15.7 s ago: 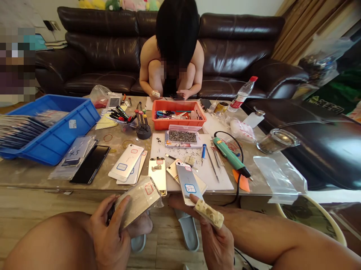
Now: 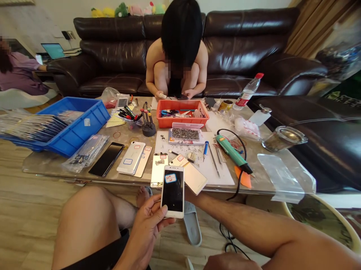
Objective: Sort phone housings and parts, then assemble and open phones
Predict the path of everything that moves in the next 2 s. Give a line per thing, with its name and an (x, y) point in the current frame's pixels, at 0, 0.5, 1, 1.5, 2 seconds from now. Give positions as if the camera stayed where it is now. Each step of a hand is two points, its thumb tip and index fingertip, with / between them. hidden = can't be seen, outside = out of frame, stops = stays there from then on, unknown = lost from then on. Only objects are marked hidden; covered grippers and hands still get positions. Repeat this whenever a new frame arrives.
white and silver phone with stickers: (173, 192) (156, 184) (152, 176) (154, 176) (153, 179)
left hand: (169, 203)/(167, 195) (153, 196)/(149, 190) (151, 186)/(147, 182) (156, 182)/(149, 180) (155, 180)/(152, 177)

